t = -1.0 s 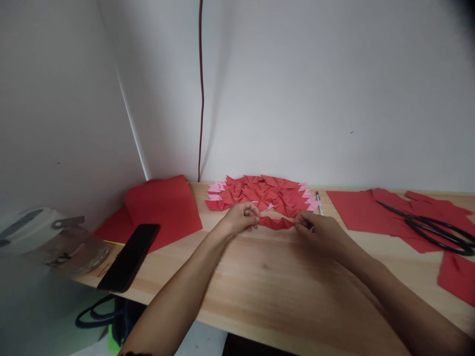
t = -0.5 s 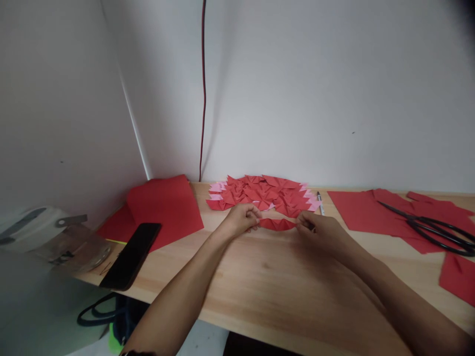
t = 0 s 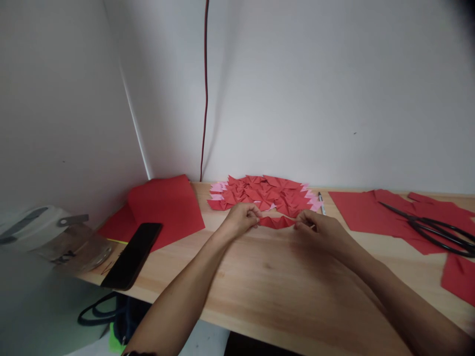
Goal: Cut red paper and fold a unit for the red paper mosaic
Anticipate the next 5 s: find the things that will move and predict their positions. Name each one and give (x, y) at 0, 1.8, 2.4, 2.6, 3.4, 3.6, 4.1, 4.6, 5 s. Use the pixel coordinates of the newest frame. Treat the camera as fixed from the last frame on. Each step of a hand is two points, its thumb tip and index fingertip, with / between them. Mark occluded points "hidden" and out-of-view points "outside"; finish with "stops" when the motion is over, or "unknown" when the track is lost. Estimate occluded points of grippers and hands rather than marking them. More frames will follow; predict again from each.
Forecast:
folded red paper unit: (277, 222) (278, 232) (278, 232) (278, 232) (278, 232) (278, 232) (280, 228) (275, 222) (272, 221)
white pen with black ends: (322, 205) (322, 205) (330, 205) (331, 205) (337, 204) (339, 201) (321, 212) (308, 222) (309, 221)
left hand: (258, 221)/(262, 219) (243, 204)/(235, 206) (244, 208)/(238, 209) (253, 205)/(250, 210) (296, 238)/(288, 218) (291, 251)/(283, 223) (285, 243)/(276, 231) (283, 235)/(281, 220) (278, 232)/(275, 215)
right hand: (300, 225)/(306, 231) (344, 197)/(350, 202) (336, 214)/(332, 197) unknown

